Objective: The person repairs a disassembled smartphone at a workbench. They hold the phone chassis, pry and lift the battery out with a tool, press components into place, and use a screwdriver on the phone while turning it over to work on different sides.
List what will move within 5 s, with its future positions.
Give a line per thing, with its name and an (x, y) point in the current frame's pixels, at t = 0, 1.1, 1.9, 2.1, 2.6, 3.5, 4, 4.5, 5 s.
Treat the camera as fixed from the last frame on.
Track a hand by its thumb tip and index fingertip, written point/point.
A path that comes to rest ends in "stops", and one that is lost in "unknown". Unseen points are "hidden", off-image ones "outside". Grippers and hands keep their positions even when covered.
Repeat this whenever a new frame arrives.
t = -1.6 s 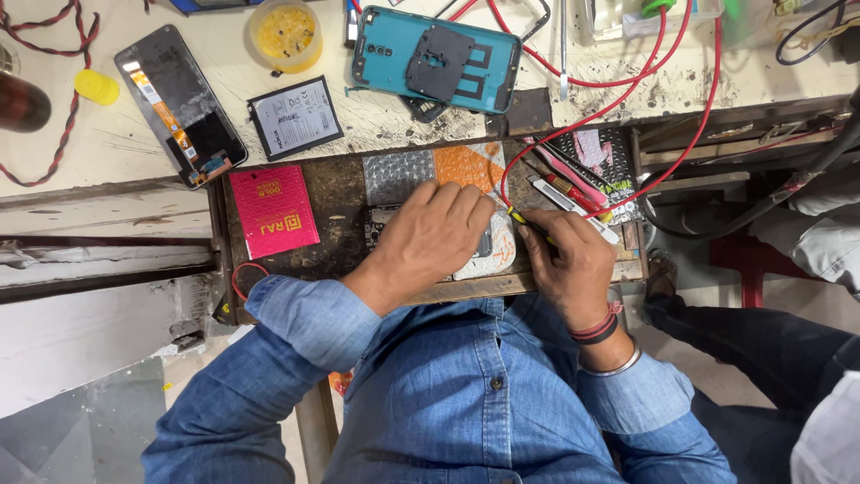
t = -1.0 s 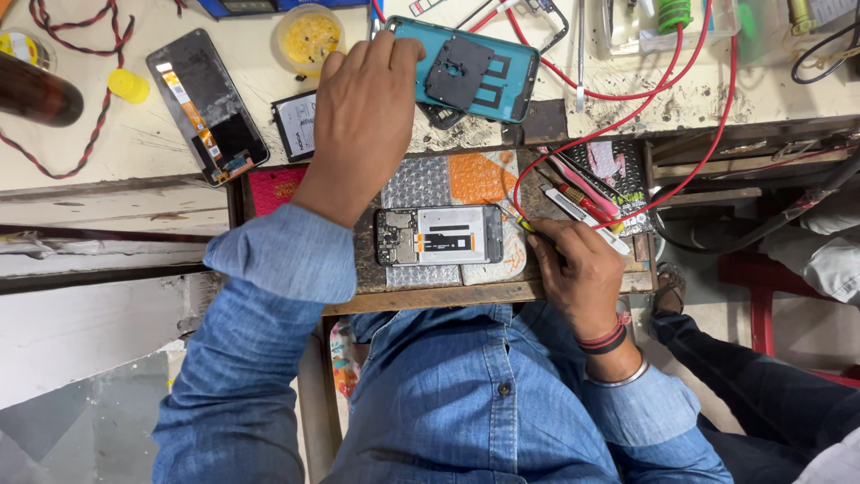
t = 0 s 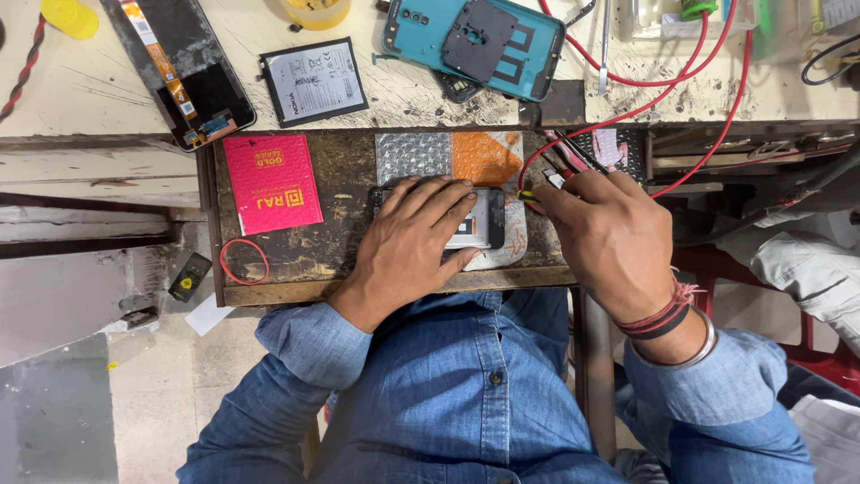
opened smartphone chassis: (438, 218) (446, 240) (428, 234) (429, 232) (438, 226) (452, 219) stops
left hand: (476, 253)/(469, 196) (465, 258)/(456, 205) (455, 256)/(444, 200) (450, 256)/(440, 207) (459, 254)/(452, 200) (475, 249)/(474, 192) (482, 246)/(478, 186) (493, 210)/(487, 193) (465, 215)/(469, 208)
right hand: (553, 210)/(536, 192) (483, 223)/(488, 217) (470, 219)/(486, 210) (473, 215)/(489, 207) (483, 212)/(496, 204) (509, 200)/(516, 193) (541, 195)/(538, 187) (567, 213)/(542, 197) (564, 203)/(559, 188)

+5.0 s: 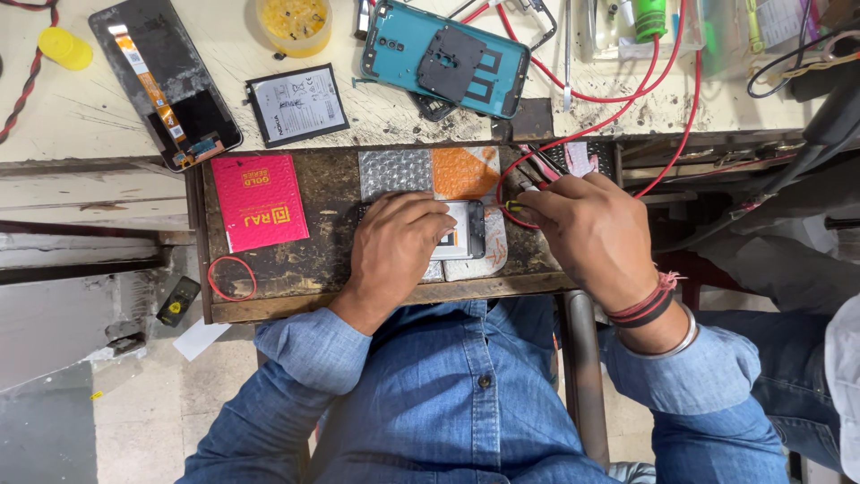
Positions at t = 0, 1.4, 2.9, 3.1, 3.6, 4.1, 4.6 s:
right hand: (533, 215)/(528, 202) (477, 213)/(495, 208) (519, 207)/(517, 200) (505, 210)/(510, 204) (512, 201)/(519, 194) (515, 204)/(517, 193) (503, 216)/(510, 208)

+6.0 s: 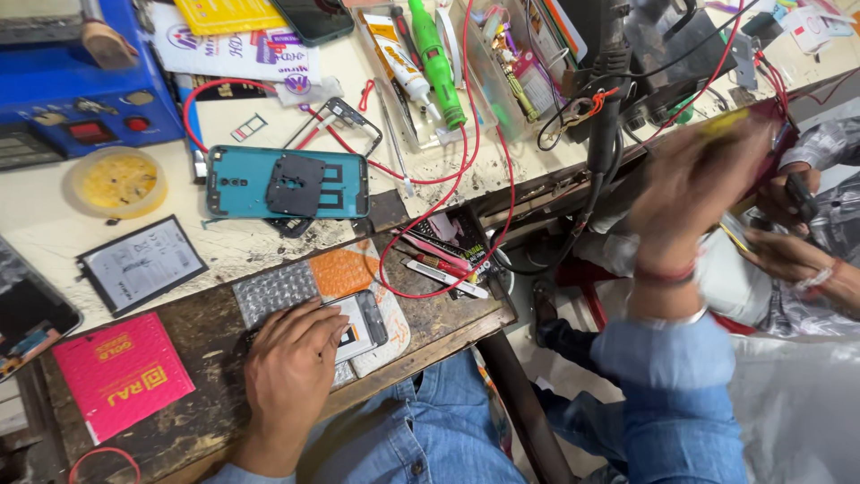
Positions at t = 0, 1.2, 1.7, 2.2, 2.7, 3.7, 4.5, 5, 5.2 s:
opened smartphone chassis: (331, 335) (337, 328) (333, 330) (331, 335) (313, 343) (324, 338) (323, 338) (313, 344) (311, 344)
yellow and black screwdriver: (723, 125) outside (812, 19) (581, 242) (447, 306) (421, 320) (406, 343) hidden hidden
left hand: (339, 329)/(340, 320) (342, 318)/(341, 310) (339, 323)/(340, 313) (338, 330)/(343, 317) (265, 206)/(276, 197) (348, 363)/(326, 318) (347, 364)/(325, 320) (306, 338)/(294, 309) (289, 335)/(285, 309)
right hand: (717, 118)/(698, 121) outside (778, 11)/outside (577, 251)/(571, 237) (450, 315)/(446, 293) (438, 323)/(426, 309) (432, 349)/(408, 335) (418, 366)/(421, 356) (418, 365)/(423, 357)

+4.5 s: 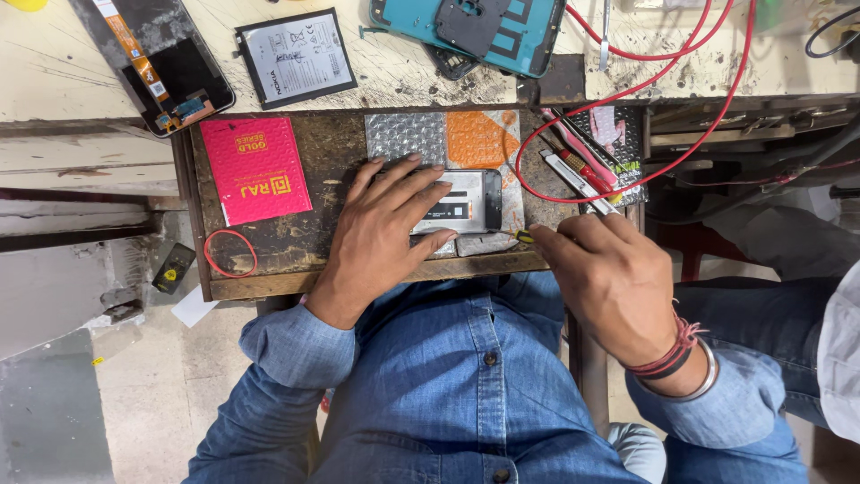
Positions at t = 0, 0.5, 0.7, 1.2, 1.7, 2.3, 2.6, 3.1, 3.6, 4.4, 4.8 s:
yellow and black screwdriver: (527, 237) hidden hidden hidden hidden hidden hidden hidden (515, 227) (561, 226) (547, 201)
left hand: (452, 236)/(443, 185) (425, 194)/(420, 161) (410, 185)/(412, 157) (409, 179)/(407, 151) (413, 182)/(411, 154) (419, 187)/(413, 159) (422, 188)/(416, 159) (433, 200)/(424, 167) (471, 240)/(473, 216) (487, 229)/(486, 223) (452, 211)/(453, 206)
right hand: (553, 253)/(532, 229) (531, 264)/(540, 256) (532, 263)/(541, 258) (533, 257)/(543, 252) (535, 253)/(535, 239) (541, 255)/(543, 245) (542, 254)/(539, 243) (544, 256)/(539, 241) (558, 255)/(520, 226) (576, 236)/(575, 219) (564, 215)/(561, 194)

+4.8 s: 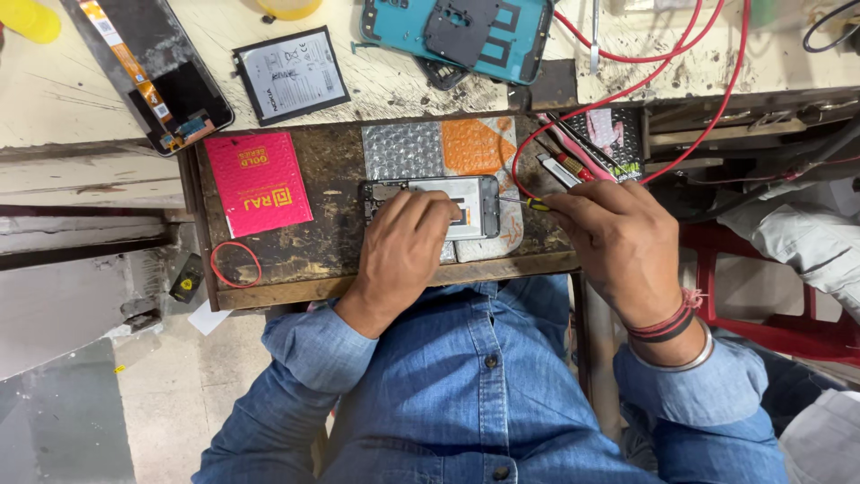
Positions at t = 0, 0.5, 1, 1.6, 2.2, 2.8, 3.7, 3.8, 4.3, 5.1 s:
opened smartphone chassis: (431, 208) (429, 208) (430, 208) (430, 208) (435, 209) (435, 209) (431, 214) (440, 216) (449, 202) (406, 200)
left hand: (447, 217)/(448, 212) (449, 222)/(461, 205) (451, 223)/(463, 204) (452, 234)/(468, 215) (450, 194)/(466, 175) (410, 89)/(430, 43) (442, 253)/(435, 178) (445, 256)/(437, 182) (442, 263)/(373, 165) (414, 212)/(442, 163)
right hand: (557, 219)/(553, 198) (554, 216)/(556, 198) (559, 218)/(558, 199) (553, 228)/(549, 213) (552, 209)/(554, 195) (557, 208)/(563, 198) (541, 222)/(550, 196) (535, 226)/(546, 197) (525, 225)/(506, 204) (475, 249)/(485, 246)

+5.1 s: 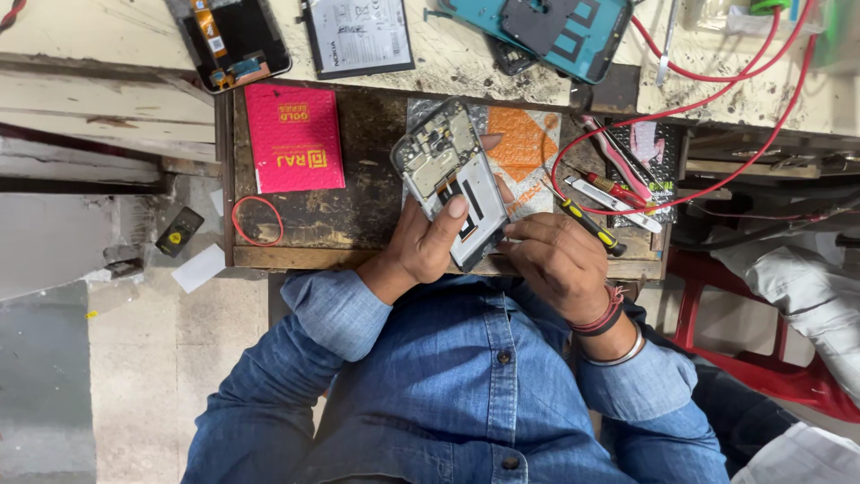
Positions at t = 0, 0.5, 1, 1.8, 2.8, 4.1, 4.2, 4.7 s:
opened smartphone chassis: (451, 186) (457, 184) (461, 183) (455, 176) (450, 177) (436, 174) stops
left hand: (462, 199)/(491, 154) (464, 199)/(501, 186) (469, 196)/(502, 155) (465, 186)/(493, 142) (455, 184)/(479, 152) (424, 165)/(458, 133) (425, 166)/(457, 134) (435, 176)/(456, 138)
right hand: (504, 246)/(518, 244) (503, 245)/(513, 243) (505, 247)/(511, 246) (501, 244)/(501, 240) (497, 258)/(488, 235) (498, 247)/(498, 236) (497, 247)/(499, 237) (535, 242)/(541, 230)

